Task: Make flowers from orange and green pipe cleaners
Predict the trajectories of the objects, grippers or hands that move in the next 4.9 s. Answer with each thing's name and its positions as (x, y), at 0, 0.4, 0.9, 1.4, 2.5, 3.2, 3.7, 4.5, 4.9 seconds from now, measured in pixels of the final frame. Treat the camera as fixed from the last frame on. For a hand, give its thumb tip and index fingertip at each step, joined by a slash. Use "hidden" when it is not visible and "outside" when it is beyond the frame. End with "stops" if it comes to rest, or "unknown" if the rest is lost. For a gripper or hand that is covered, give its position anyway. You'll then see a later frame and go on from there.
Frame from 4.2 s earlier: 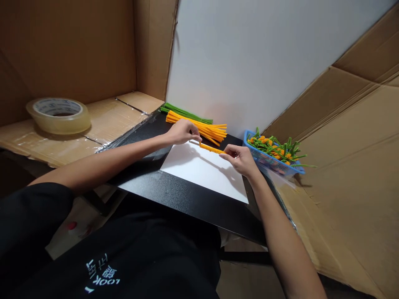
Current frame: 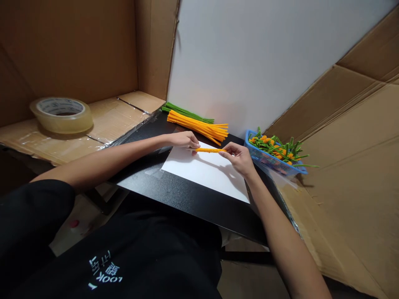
orange pipe cleaner coil: (208, 150) (209, 149) (214, 141) (214, 144) (209, 150) (209, 153) (210, 157) (215, 162) (213, 164)
thin wooden stick: (206, 150) (207, 148) (212, 140) (214, 144) (209, 150) (209, 153) hidden hidden hidden
left hand: (201, 148)/(194, 155) (205, 141)/(196, 153) (202, 137)/(201, 134) (204, 140)/(202, 138) (198, 146)/(196, 149) (201, 151)/(195, 149) (204, 152)/(200, 152) stops
right hand: (217, 151)/(223, 154) (218, 151)/(224, 155) (222, 146)/(228, 153) (223, 147)/(226, 155) (216, 153)/(220, 157) (213, 152)/(216, 159) (209, 158)/(208, 162) stops

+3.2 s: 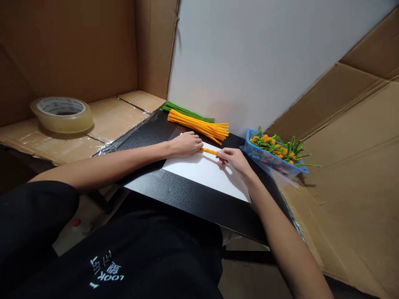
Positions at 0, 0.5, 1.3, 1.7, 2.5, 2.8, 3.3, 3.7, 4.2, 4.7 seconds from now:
orange pipe cleaner coil: (209, 152) (211, 157) (216, 161) (214, 163) (213, 167) (214, 167) (213, 167) (212, 167) (213, 168) (215, 165)
left hand: (202, 151)/(196, 149) (205, 151)/(201, 151) (206, 151)/(203, 150) (205, 152)/(203, 151) (206, 153)/(203, 154) (205, 153)/(203, 154) (206, 154)/(203, 156) (208, 155)/(203, 155) (209, 154)/(202, 154) (209, 152)/(203, 150)
right hand: (214, 151)/(217, 158) (210, 157)/(209, 161) (211, 156)/(210, 161) (211, 158)/(209, 161) (210, 160)/(207, 163) (210, 160)/(207, 164) (211, 161)/(208, 165) (211, 162)/(207, 163) (211, 163)/(209, 165) (216, 156)/(212, 161)

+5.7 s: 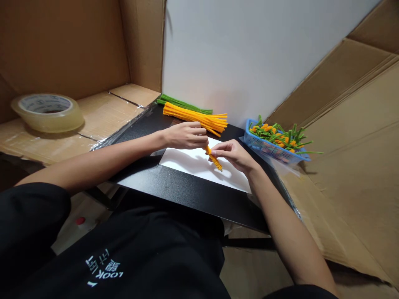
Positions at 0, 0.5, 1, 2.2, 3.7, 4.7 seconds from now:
left hand: (207, 145)/(200, 143) (207, 146)/(201, 145) (206, 147)/(200, 148) (203, 146)/(202, 149) (202, 149)/(198, 153) (203, 150)/(198, 152)

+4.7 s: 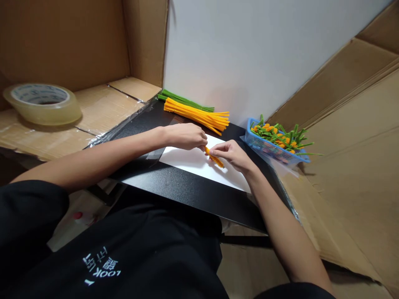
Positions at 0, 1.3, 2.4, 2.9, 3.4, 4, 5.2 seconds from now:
orange pipe cleaner coil: (214, 158) (216, 151) (218, 158) (212, 138) (208, 137) (207, 141) (209, 137)
left hand: (204, 148)/(198, 150) (205, 143)/(202, 145) (211, 144)/(202, 142) (202, 132)/(196, 129) (195, 133)/(194, 135) (195, 137)/(191, 144) (202, 134)/(198, 135)
right hand: (208, 153)/(207, 157) (206, 149)/(209, 151) (210, 150)/(210, 159) (223, 136)/(217, 140) (216, 143)/(216, 139) (215, 143)/(216, 141) (213, 140)/(214, 141)

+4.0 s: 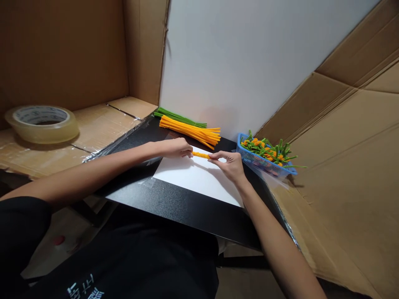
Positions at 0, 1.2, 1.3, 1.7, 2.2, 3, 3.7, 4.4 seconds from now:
orange pipe cleaner coil: (201, 155) (202, 152) (201, 155) (201, 159) (201, 161) (197, 149) (183, 144) (187, 151)
thin wooden stick: (201, 155) hidden hidden hidden hidden (208, 153) (219, 151) (216, 153)
left hand: (189, 153)/(185, 159) (195, 149)/(191, 150) (194, 151)/(190, 153) (193, 156)/(190, 158) (193, 160)/(191, 163) (192, 151)/(193, 144) (185, 147)/(183, 145) unknown
right hand: (207, 159)/(208, 157) (205, 156)/(206, 156) (204, 157)/(205, 158) (200, 163)/(203, 160) (198, 164)/(200, 163) (207, 155)/(206, 159) (231, 156)/(230, 161) (229, 156)/(226, 158)

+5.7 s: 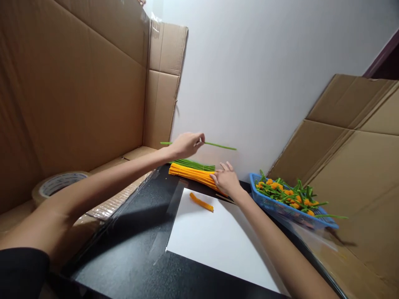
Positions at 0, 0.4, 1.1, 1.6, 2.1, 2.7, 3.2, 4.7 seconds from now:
orange pipe cleaner coil: (201, 203) (201, 203) (209, 201) (216, 203) (217, 201) (218, 201) (220, 205) (222, 199)
green pipe cleaner: (199, 143) (244, 164) (255, 202) (282, 212) (297, 215) (277, 223) (267, 207) (277, 213)
left hand: (201, 144)/(202, 143) (242, 170)/(237, 173) (213, 204)/(211, 203) (223, 206)/(218, 203) (225, 205)/(219, 202) (223, 200)/(219, 205) (222, 208)/(217, 210) (219, 205)/(216, 202)
right hand: (214, 174)/(213, 176) (220, 195)/(220, 185) (226, 203)/(228, 201) (228, 201)/(229, 201) (226, 203)/(229, 202) (227, 202)/(228, 204) (225, 202)/(225, 205) (226, 202)/(228, 201)

